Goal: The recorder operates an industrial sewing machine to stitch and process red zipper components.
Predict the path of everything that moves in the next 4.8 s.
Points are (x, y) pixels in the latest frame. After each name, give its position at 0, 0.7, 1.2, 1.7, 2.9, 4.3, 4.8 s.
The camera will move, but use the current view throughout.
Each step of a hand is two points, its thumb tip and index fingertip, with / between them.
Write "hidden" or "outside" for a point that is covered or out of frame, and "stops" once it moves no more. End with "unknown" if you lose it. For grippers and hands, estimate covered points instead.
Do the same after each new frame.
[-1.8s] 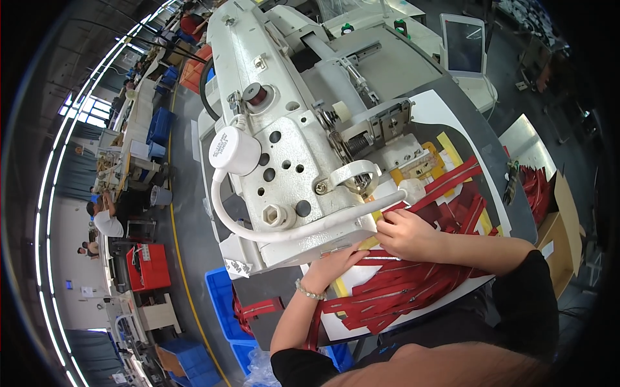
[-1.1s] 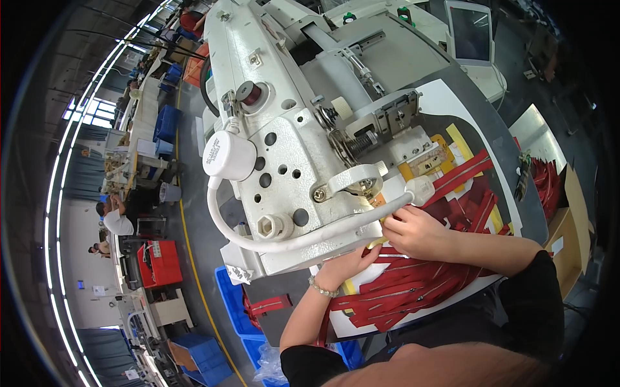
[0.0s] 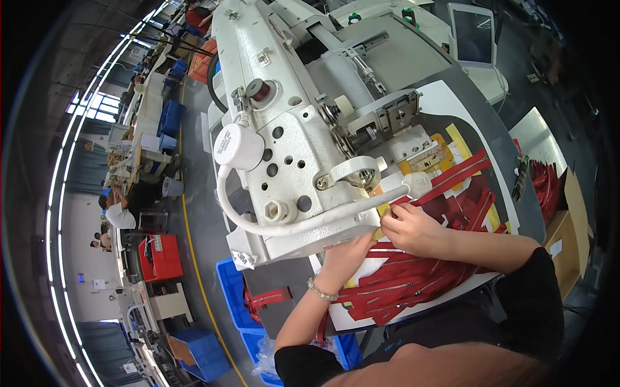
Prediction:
left hand: (372, 244)/(372, 226) (376, 244)/(367, 222) (373, 238)/(370, 218) (372, 237)/(369, 218) (368, 236)/(363, 220) (373, 242)/(353, 218) (377, 240)/(349, 221)

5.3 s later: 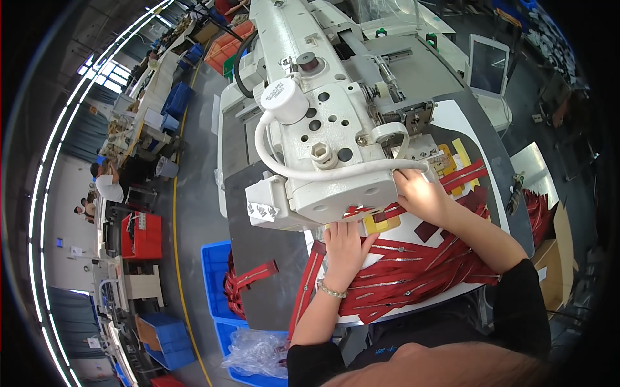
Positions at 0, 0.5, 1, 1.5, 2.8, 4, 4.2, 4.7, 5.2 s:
red zipper with end tab: (451, 182) (449, 184) (448, 183) (452, 189) (392, 263) (388, 268) (389, 267) (389, 265) (396, 253)
left hand: (375, 234)/(358, 219) (376, 235)/(361, 223) (377, 235)/(363, 222) (375, 235)/(363, 223) (361, 238)/(350, 253) (352, 244)/(364, 259) (358, 242)/(367, 257) (366, 239)/(363, 255) (366, 236)/(363, 252)
right hand: (398, 196)/(398, 178) (390, 209)/(396, 203) (390, 206)/(395, 204) (393, 223)/(393, 216) (381, 271)/(404, 264) (375, 253)/(385, 261) (376, 253)/(381, 261) (376, 256)/(390, 260) (394, 264)/(395, 249)

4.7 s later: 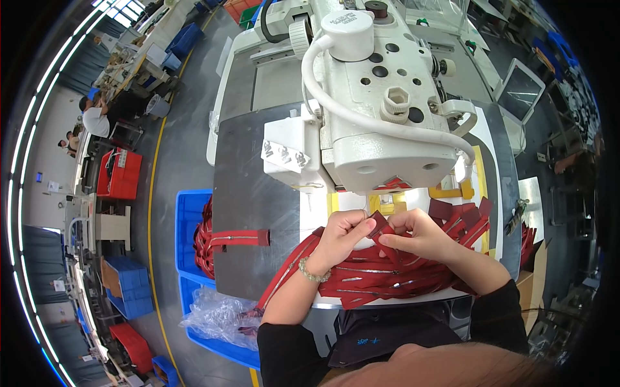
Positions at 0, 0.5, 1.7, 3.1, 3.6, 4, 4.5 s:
red zipper with end tab: (392, 253) (401, 241) (285, 256) (261, 243) stops
red zipper with end tab: (237, 237) (237, 237) (236, 252) (233, 230) stops
small dark red tab: hidden hidden (433, 226) (431, 216) (415, 212) (395, 220) (390, 209)
left hand: (372, 219)/(363, 235) (373, 215)/(363, 232) (235, 257)/(212, 236) (401, 226)/(408, 216) (391, 227)/(407, 215) (385, 234)/(397, 220) (387, 224)/(388, 216)
right hand: (380, 240)/(394, 247) (398, 253)/(400, 237) (308, 292)/(296, 269) (430, 222)/(440, 205) (423, 218)/(425, 213) (396, 224)/(398, 229) (396, 212)/(397, 214)

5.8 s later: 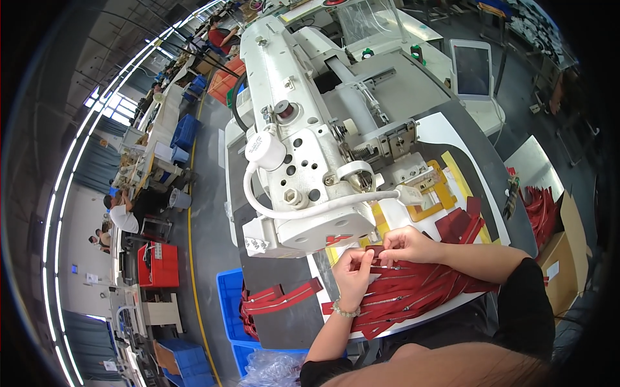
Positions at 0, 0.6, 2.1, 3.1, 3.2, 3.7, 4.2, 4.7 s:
small dark red tab: (375, 252) (377, 253) (377, 253) (378, 253) (378, 253) (380, 258) (375, 238) (375, 236)
left hand: (370, 251)/(368, 254) (372, 254)/(370, 256) (377, 254)/(379, 256) (377, 256)/(382, 254) (377, 256)/(382, 254) (380, 262)/(377, 265) (366, 248)/(364, 245) (372, 251)/(372, 241)
right hand: (382, 257)/(388, 258) (381, 258)/(386, 259) (383, 258)/(393, 257) (383, 258)/(393, 260) (384, 258)/(393, 260) (387, 261)/(391, 261) (376, 236)/(383, 241) (374, 232)/(380, 237)

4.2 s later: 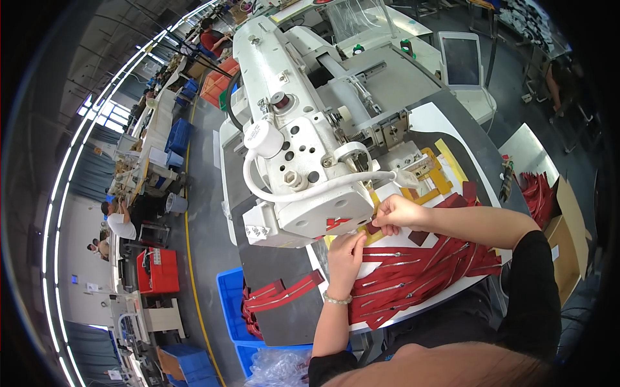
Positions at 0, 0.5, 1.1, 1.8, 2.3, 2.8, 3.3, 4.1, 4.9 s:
left hand: (364, 237)/(362, 235) (371, 240)/(371, 230) (373, 246)/(372, 229) (368, 248)/(369, 231) (371, 222)/(365, 231) (369, 231)/(366, 242) (365, 236)/(363, 231) (370, 244)/(364, 230) (361, 242)/(364, 228)
right hand: (374, 225)/(381, 230) (371, 221)/(378, 226) (375, 224)/(382, 224) (395, 229)/(387, 225) (396, 226)/(388, 221) (394, 236)/(383, 235) (389, 227)/(382, 226) stops

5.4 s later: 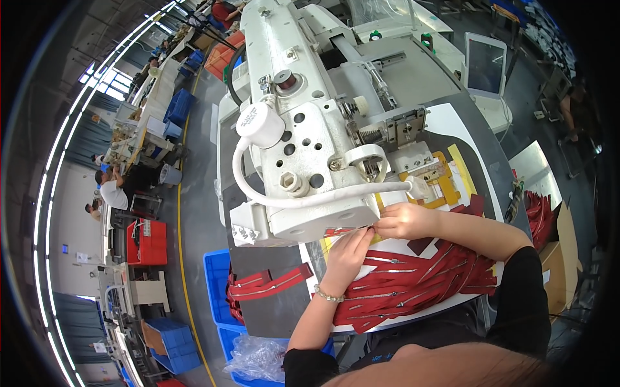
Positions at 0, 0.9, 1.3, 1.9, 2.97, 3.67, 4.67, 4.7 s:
left hand: (364, 242)/(371, 230) (362, 237)/(364, 228) (360, 239)/(361, 231) (359, 241)/(362, 232) (362, 239)/(360, 233) (361, 238)/(361, 229) (357, 240)/(354, 235) (358, 241)/(355, 235)
right hand: (388, 230)/(383, 227) (381, 233)/(375, 230) (388, 238)/(381, 232) (393, 236)/(378, 230) (388, 236)/(381, 229) (388, 234)/(384, 231) (386, 236)/(371, 233) (385, 237)/(372, 233)

